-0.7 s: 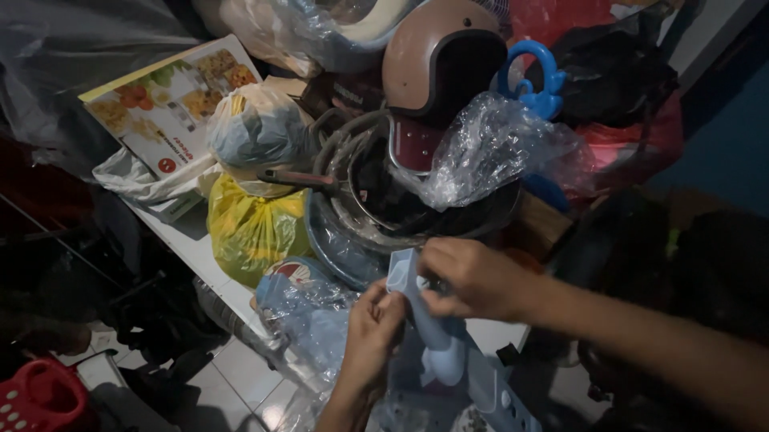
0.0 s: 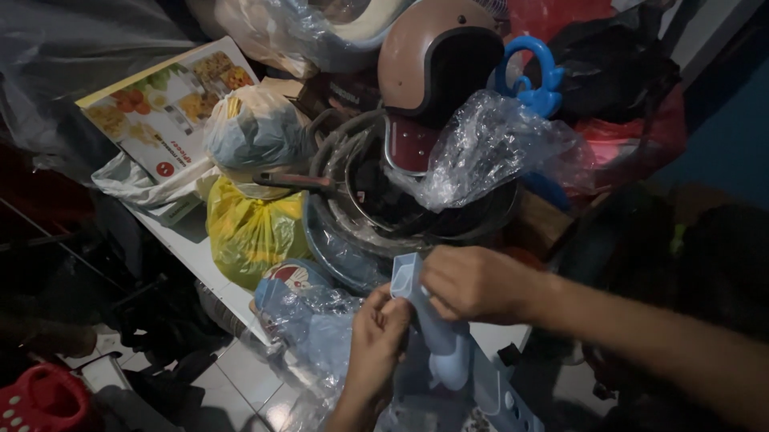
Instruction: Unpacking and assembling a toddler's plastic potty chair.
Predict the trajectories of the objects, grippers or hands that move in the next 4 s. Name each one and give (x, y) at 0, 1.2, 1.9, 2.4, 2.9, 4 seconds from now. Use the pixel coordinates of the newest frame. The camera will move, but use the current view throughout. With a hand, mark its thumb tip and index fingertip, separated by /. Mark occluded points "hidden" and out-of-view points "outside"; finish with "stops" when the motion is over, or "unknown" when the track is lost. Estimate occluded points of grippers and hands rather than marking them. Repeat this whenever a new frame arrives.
right hand: (439, 304)/(426, 280) (437, 301)/(437, 272) (451, 308)/(435, 286) (437, 306)/(442, 286) (438, 299)/(444, 279) (447, 309)/(433, 282)

